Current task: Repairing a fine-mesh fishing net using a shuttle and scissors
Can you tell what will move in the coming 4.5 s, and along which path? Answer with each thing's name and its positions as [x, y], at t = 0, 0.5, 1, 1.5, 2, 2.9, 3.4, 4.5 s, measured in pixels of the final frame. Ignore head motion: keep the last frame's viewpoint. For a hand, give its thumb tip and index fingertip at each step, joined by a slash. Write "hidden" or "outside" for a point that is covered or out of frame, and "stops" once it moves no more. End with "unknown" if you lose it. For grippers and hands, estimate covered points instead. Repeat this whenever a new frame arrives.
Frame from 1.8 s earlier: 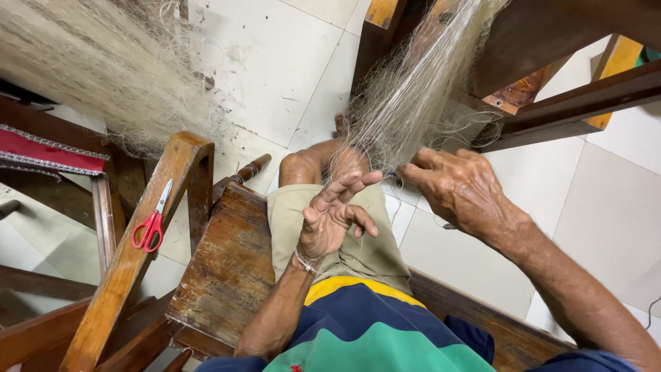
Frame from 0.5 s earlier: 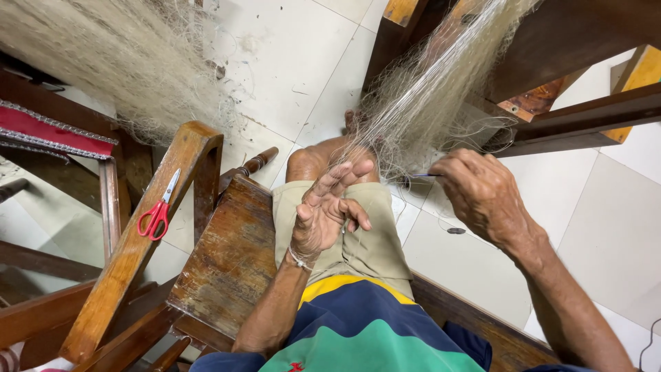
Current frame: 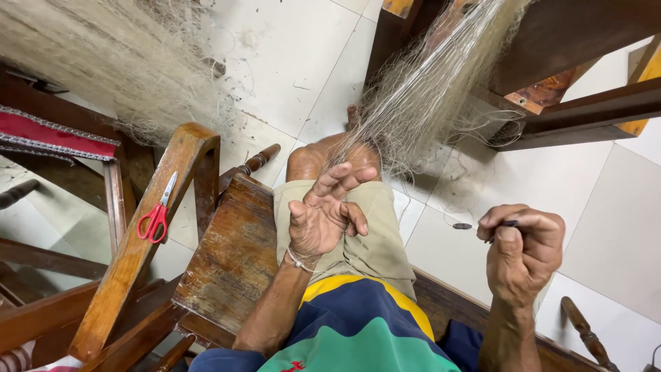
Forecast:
blue netting shuttle: [508, 224] [462, 181] [548, 205] [406, 150] [429, 176] [414, 177] [414, 186] [410, 183]
fine-mesh fishing net: [434, 88] [422, 87] [427, 77] [430, 78] [414, 97] stops
left hand: [291, 205]/[348, 167] [294, 212]/[353, 172] [279, 197]/[338, 157] [285, 198]/[334, 149] [304, 208]/[354, 163] [323, 230]/[374, 171] [313, 218]/[370, 169] [311, 205]/[361, 154]
right hand: [509, 228]/[519, 223] [460, 181]/[459, 173] [556, 224]/[545, 190] [412, 156]/[411, 147] [436, 183]/[436, 177] [434, 180]/[424, 176] [435, 174]/[424, 180] [422, 175]/[419, 178]

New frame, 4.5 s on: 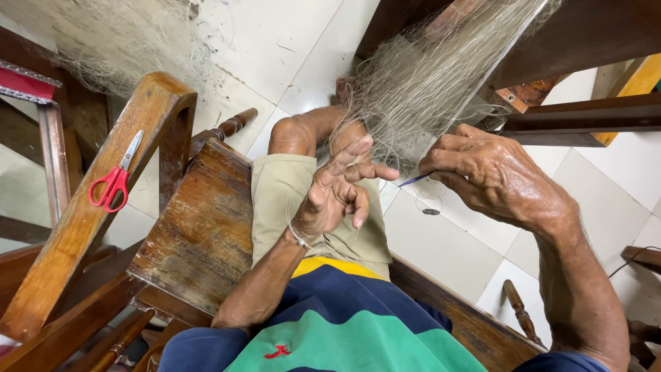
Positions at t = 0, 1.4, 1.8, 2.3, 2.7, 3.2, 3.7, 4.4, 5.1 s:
blue netting shuttle: [418, 179] [407, 178] [416, 209] [417, 226] [446, 220] [448, 235] [439, 220] [434, 196] [418, 194]
fine-mesh fishing net: [439, 83] [445, 83] [444, 79] [430, 79] [423, 85] [436, 89] [436, 86] [444, 84] [447, 87]
left hand: [313, 195]/[367, 141] [316, 164]/[386, 138] [299, 170]/[374, 134] [288, 169]/[359, 134] [298, 172]/[369, 146] [319, 179]/[390, 160] [306, 174]/[380, 152] [293, 159]/[375, 131] [311, 165]/[398, 142]
right hand: [432, 172]/[428, 175] [401, 184]/[400, 172] [408, 240]/[404, 212] [438, 237]/[422, 217] [467, 219]/[454, 204] [467, 233]/[456, 217] [454, 215]/[443, 200] [414, 194]/[416, 165] [392, 184]/[395, 159]

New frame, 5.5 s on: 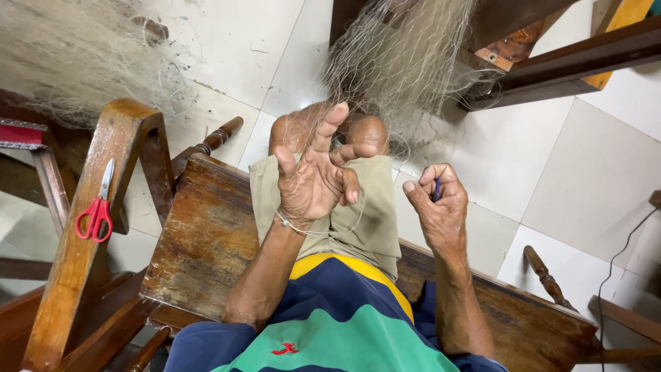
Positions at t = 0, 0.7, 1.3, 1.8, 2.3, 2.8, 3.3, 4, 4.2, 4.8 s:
blue netting shuttle: [437, 189] [484, 206] [506, 202] [510, 202] [502, 200] [497, 202] [473, 206] [481, 212] [483, 222] [482, 218]
fine-mesh fishing net: [398, 62] [416, 70] [425, 75] [419, 72] [419, 77] [406, 75] stops
left hand: [274, 155]/[342, 109] [392, 163]/[401, 152] [434, 170]/[442, 168] [424, 161]/[427, 129] [421, 175]/[424, 142] [413, 175]/[418, 161] [411, 183]/[416, 173] [409, 172]/[413, 167] [410, 170]/[413, 169] [405, 167]/[409, 169]
right hand: [408, 183]/[421, 181] [455, 192]/[467, 192] [477, 190]/[486, 184] [482, 189]/[489, 183] [478, 188]/[485, 178] [472, 188]/[485, 168] [444, 197]/[446, 194] [455, 197]/[456, 202] [458, 204]/[458, 211] [456, 203]/[457, 210]

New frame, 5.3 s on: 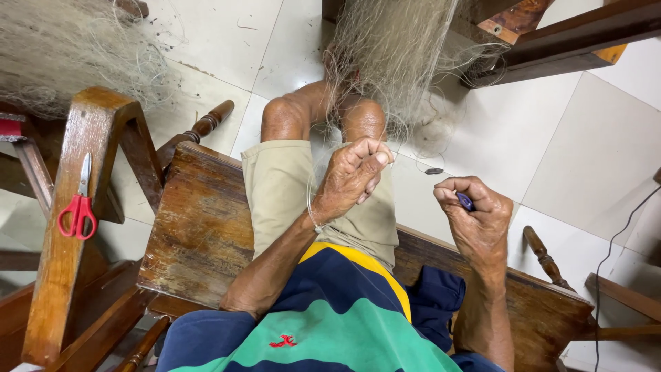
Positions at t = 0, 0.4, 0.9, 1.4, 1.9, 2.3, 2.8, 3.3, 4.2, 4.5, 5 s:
red-handled scissors: [80, 203] [80, 203] [80, 203] [80, 203] [80, 203] [80, 203] [80, 203] [80, 203] [80, 203] [89, 205] [97, 200]
blue netting shuttle: [465, 202] [463, 205] [460, 209] [459, 211] [444, 200] [424, 183] [426, 187] [406, 194] [412, 210] [412, 210] [421, 215]
fine-mesh fishing net: [390, 57] [392, 55] [390, 56] [393, 54] [389, 51] [389, 48] [392, 51] [394, 51] [406, 40] stops
left hand: [385, 154]/[391, 153] [402, 164]/[398, 159] [398, 155]/[398, 155] [396, 154]/[402, 143] [348, 144]/[346, 105] [324, 136]/[335, 112] [306, 152]/[347, 128] [304, 150]/[349, 131] [246, 192]/[244, 183] [79, 218]/[60, 213] [102, 220]/[81, 202]
right hand: [438, 187]/[439, 188] [436, 190]/[438, 193] [441, 190]/[441, 198] [433, 196]/[432, 203] [422, 190]/[426, 176] [396, 178]/[397, 173] [413, 180]/[408, 184] [405, 179]/[398, 187] [404, 195]/[402, 203] [404, 198]/[403, 198] [412, 201]/[397, 180]

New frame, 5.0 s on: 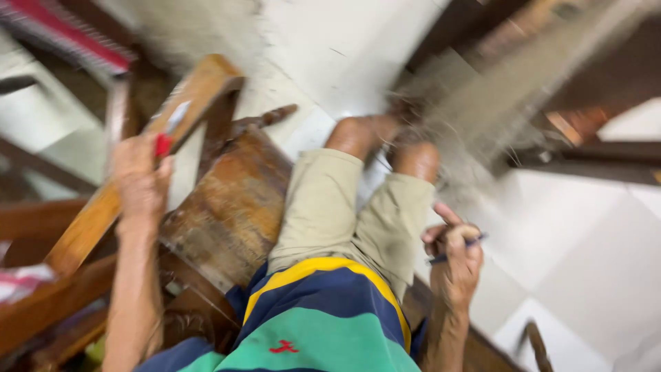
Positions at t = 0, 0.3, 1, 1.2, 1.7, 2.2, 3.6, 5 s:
red-handled scissors: [165, 139] [159, 139] [429, 251] [443, 269] [453, 269] [446, 274] [457, 268] [476, 252]
blue netting shuttle: [458, 248] [461, 249] [485, 256] [499, 263] [510, 270] [509, 273] [557, 303] [529, 292]
left hand: [166, 157]/[159, 135] [185, 161]/[174, 142] [425, 268]/[435, 242] [437, 285]/[446, 261] [441, 281]/[448, 254] [434, 293]/[445, 275] [443, 294]/[475, 263] [452, 272]/[473, 249]
right hand: [455, 232]/[442, 210] [460, 236]/[452, 240] [491, 241]/[480, 243] [506, 248]/[494, 248] [519, 258]/[508, 253] [521, 257]/[507, 253] [572, 295]/[556, 288] [541, 284]/[530, 282]

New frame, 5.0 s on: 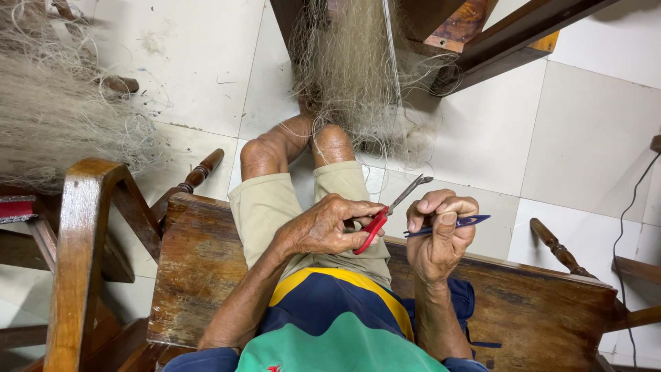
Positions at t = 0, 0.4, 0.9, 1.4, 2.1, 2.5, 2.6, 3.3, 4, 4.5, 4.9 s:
red-handled scissors: [382, 216] [346, 223] [77, 237] [71, 245] [73, 248] [69, 255] stops
blue netting shuttle: [447, 225] [451, 216] [429, 207] [414, 213] [407, 215] [405, 201] [391, 200] [347, 201] [358, 233] [343, 214] [232, 189]
left hand: [377, 243]/[390, 210] [335, 243]/[349, 216] [91, 248]/[72, 252] [74, 278]/[58, 264] [76, 270]/[57, 266] [137, 241]/[127, 225] [216, 232]/[217, 217] [338, 215]/[342, 208] [336, 234]/[350, 230] [339, 219]/[345, 210] [236, 200]/[243, 198]
right hand: [453, 213]/[445, 215] [454, 197]/[449, 202] [430, 186]/[426, 196] [413, 195]/[410, 201] [405, 198]/[401, 202] [404, 182]/[398, 190] [389, 181]/[382, 191] [343, 188]/[331, 191] [378, 194]/[371, 199] [337, 201]/[330, 199] [337, 185]/[348, 160]

